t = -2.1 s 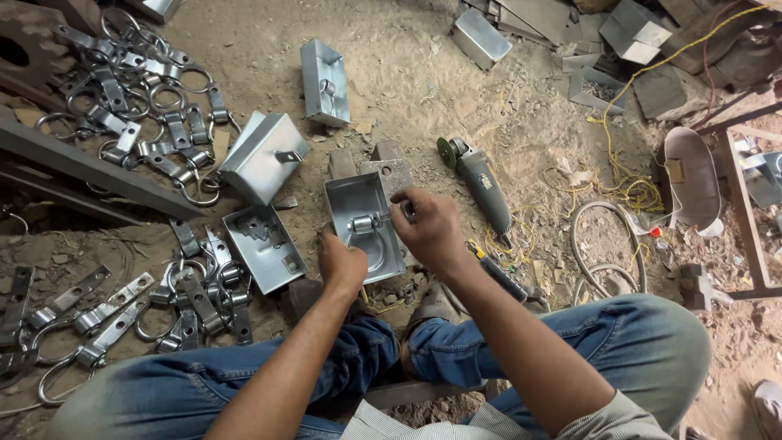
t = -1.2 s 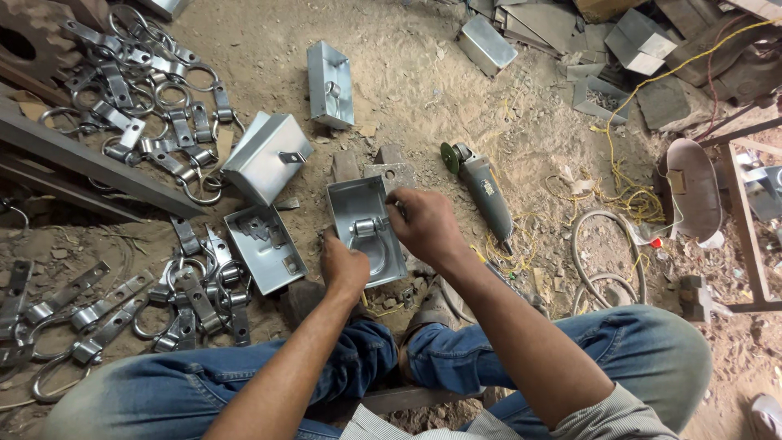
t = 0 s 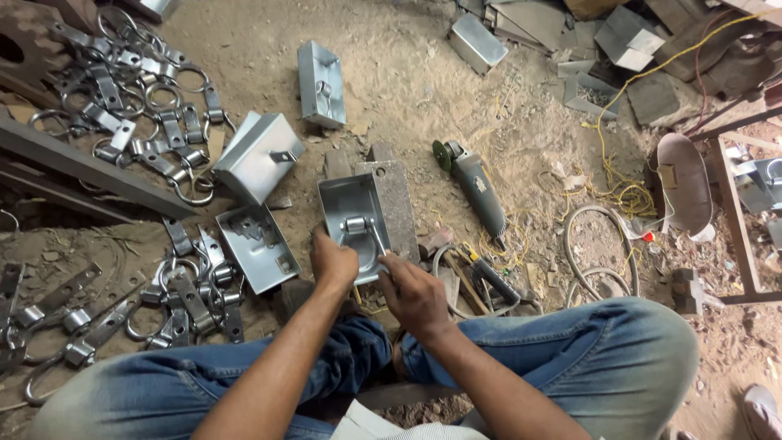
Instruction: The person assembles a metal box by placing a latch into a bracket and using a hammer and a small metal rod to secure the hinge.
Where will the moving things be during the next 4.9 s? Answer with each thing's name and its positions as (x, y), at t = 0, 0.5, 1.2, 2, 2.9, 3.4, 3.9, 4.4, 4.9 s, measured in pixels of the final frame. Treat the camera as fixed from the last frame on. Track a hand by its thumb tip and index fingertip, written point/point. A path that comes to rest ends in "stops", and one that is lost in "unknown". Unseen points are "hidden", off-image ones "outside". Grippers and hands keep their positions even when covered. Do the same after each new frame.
metal box with ring latch: (354, 229) (355, 229) (353, 228) (340, 207) (377, 231) (393, 249) (396, 250) (416, 275) (419, 270)
silver open-end wrench: (379, 242) (392, 240) (431, 222) (383, 206) stops
left hand: (340, 246)/(326, 225) (343, 252)/(330, 231) (341, 247)/(330, 228) (343, 235)/(342, 231) (378, 246)/(393, 233) (351, 231)/(363, 234) (350, 225)/(387, 233) (368, 242)/(374, 245) (360, 247)/(335, 210)
right hand: (382, 273)/(383, 258) (398, 251)/(399, 250) (441, 226)/(442, 223) (411, 247)/(422, 230) (427, 260)/(436, 218) (442, 252)/(438, 257) (442, 245)/(436, 253) (458, 250)/(443, 254) (455, 246)/(437, 244)

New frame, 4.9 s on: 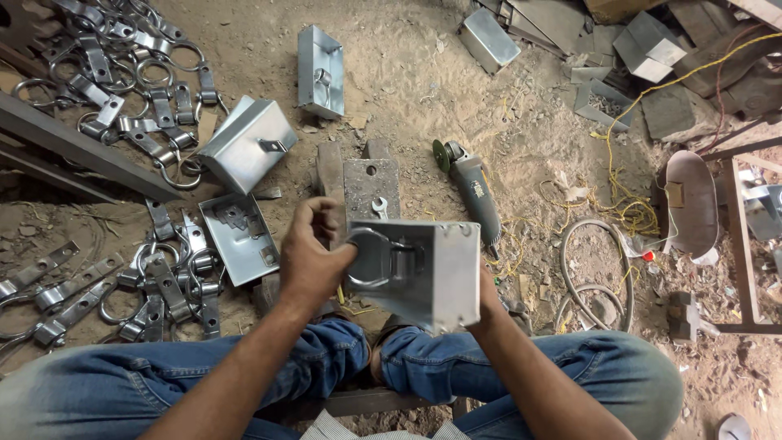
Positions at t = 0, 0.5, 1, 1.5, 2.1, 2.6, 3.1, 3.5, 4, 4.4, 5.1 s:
metal box with ring latch: (413, 271) (391, 241) (415, 261) (403, 255) (392, 248) (405, 238) (365, 204) (380, 207) (412, 258) (419, 241) (418, 251)
left hand: (354, 243)/(332, 204) (350, 218)/(364, 206) (305, 189)/(344, 194) (306, 196)/(340, 195) (341, 228)/(366, 231) (314, 201)/(363, 219) (280, 200)/(295, 205) (304, 195)/(344, 197) (385, 254)/(398, 243) (379, 241)/(399, 228) (356, 207)/(366, 236)
right hand: (452, 249)/(435, 246) (445, 241)/(434, 247) (452, 243)/(435, 246) (458, 241)/(442, 249) (443, 244)/(433, 254) (469, 224)/(459, 236) (379, 185)/(394, 202) (428, 185)/(425, 205) (449, 228)/(429, 239) (472, 219)/(445, 224) (470, 224)/(444, 245)

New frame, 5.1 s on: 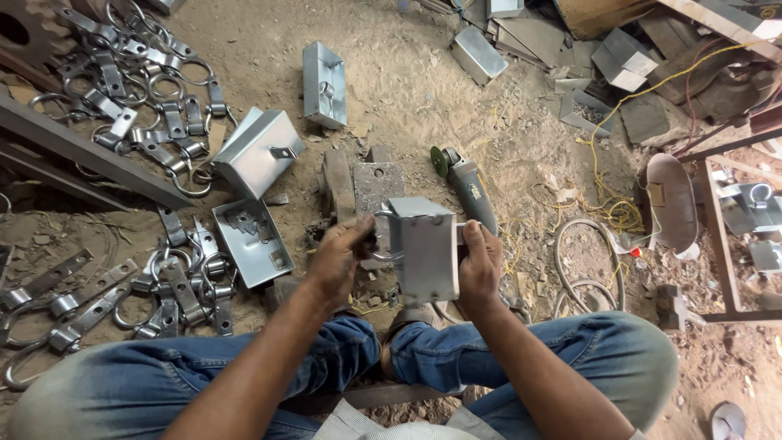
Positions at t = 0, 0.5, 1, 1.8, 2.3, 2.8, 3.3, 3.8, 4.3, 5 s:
metal box with ring latch: (423, 249) (443, 244) (446, 238) (417, 239) (402, 248) (392, 246) (360, 231) (340, 218) (329, 222) (342, 211)
silver open-end wrench: (390, 205) (390, 205) (390, 205) (390, 205) (390, 205) (390, 205) (390, 205) (400, 223) (433, 220) (437, 203)
black and yellow welding holder with cable: hidden hidden hidden hidden hidden hidden hidden (526, 275) (526, 275) (492, 267)
left hand: (362, 208)/(372, 237) (320, 195)/(386, 225) (311, 193)/(393, 226) (323, 209)/(398, 243) (339, 217)/(386, 233) (345, 218)/(366, 224) (289, 207)/(319, 214) (265, 198)/(295, 209) (252, 203)/(285, 204) (272, 198)/(306, 194)
right hand: (473, 222)/(449, 243) (444, 242)/(453, 225) (447, 249)/(457, 235) (477, 213)/(459, 231) (462, 219)/(444, 238) (453, 223)/(436, 238) (475, 211)/(448, 225) (402, 249)/(417, 232) (446, 239)/(443, 234) (470, 278)/(473, 267)

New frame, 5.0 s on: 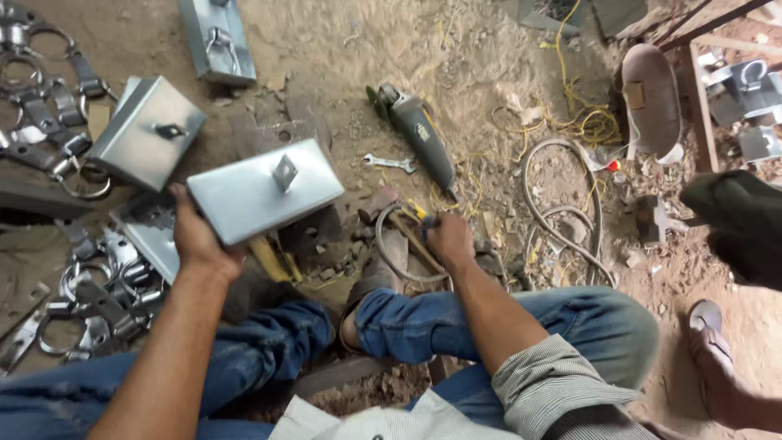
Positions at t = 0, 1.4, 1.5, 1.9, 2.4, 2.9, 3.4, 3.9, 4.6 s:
metal box with ring latch: (265, 192) (256, 194) (255, 194) (263, 194) (265, 194) (271, 199) (274, 198) (278, 196) (291, 200)
wooden-handled hammer with reddish head: (401, 227) (397, 221) (395, 217) (389, 203) (388, 208) (394, 212) (392, 211) (390, 123) (334, 193)
black and yellow welding holder with cable: (435, 227) (494, 238) stops
left hand: (172, 193)/(217, 179) (170, 200)/(207, 185) (168, 201)/(206, 185) (176, 202)/(214, 192) (182, 198)/(218, 189) (182, 206)/(219, 193) (191, 208)/(226, 198) (189, 206)/(232, 197) (205, 211)/(247, 204)
right hand: (429, 235)/(432, 223) (414, 230)/(412, 218) (407, 229)/(404, 222) (404, 212)/(402, 194) (395, 215)/(402, 214) (402, 218)/(404, 210) (388, 211)/(399, 217) (397, 104)/(377, 118) (325, 196)/(330, 220)

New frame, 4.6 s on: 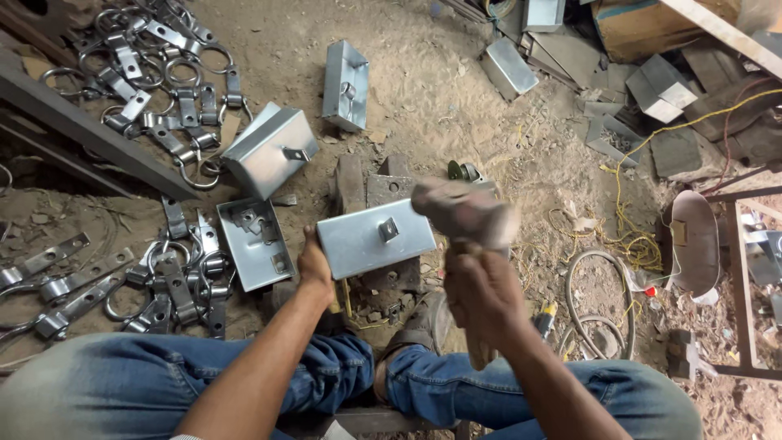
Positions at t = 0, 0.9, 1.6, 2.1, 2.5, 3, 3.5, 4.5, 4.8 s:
metal box with ring latch: (376, 238) (368, 240) (373, 235) (375, 236) (381, 226) (418, 227) (407, 235) (395, 232) (396, 231)
wooden-handled hammer with reddish head: (469, 254) (432, 252) (431, 242) (466, 245) (541, 235) (548, 207) (548, 216) stops
left hand: (306, 229)/(336, 231) (306, 229)/(341, 230) (309, 230)/(338, 233) (312, 229)/(342, 227) (317, 200)/(346, 211) (441, 219)/(411, 228) (418, 221)/(400, 209) (421, 192)/(389, 209) (421, 193)/(394, 207)
right hand: (460, 255)/(450, 274) (422, 251)/(428, 270) (428, 241)/(428, 260) (457, 237)/(452, 257) (529, 223)/(524, 240) (535, 232)/(543, 213) (563, 270)/(562, 265) (500, 296)/(507, 287) (497, 295)/(503, 288)

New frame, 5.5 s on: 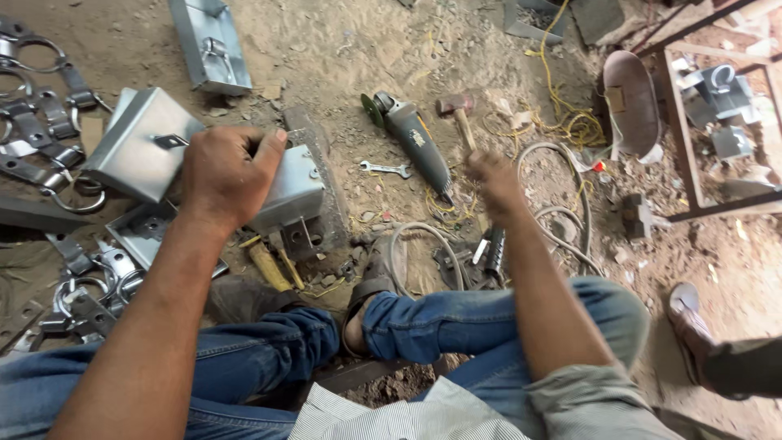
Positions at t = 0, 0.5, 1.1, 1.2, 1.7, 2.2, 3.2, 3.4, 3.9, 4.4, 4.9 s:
metal box with ring latch: (281, 189) (290, 174) (292, 174) (294, 168) (292, 175) (290, 183) (296, 191) (296, 178) (299, 181) (307, 184) (305, 177)
slim dark metal hammer: hidden hidden hidden hidden hidden hidden (383, 291) (389, 276) (381, 283) (389, 261) (490, 79)
left hand: (283, 132)/(274, 163) (285, 120)/(272, 135) (289, 112)/(273, 130) (287, 110)/(275, 130) (283, 124)/(268, 139) (284, 124)/(280, 138) (284, 128)/(274, 171) (291, 124)/(277, 161) (307, 136)/(295, 159) (310, 156)/(307, 156) (305, 141)/(298, 137)
right hand: (472, 157)/(466, 158) (589, 286)/(585, 288) (501, 330)/(500, 321) (487, 340)/(489, 333) (484, 290)/(471, 290) (523, 283)/(519, 288) (384, 234)/(391, 244) (376, 263)/(389, 262) (383, 269)/(386, 267) (385, 250)/(384, 252) (507, 76)/(470, 93)

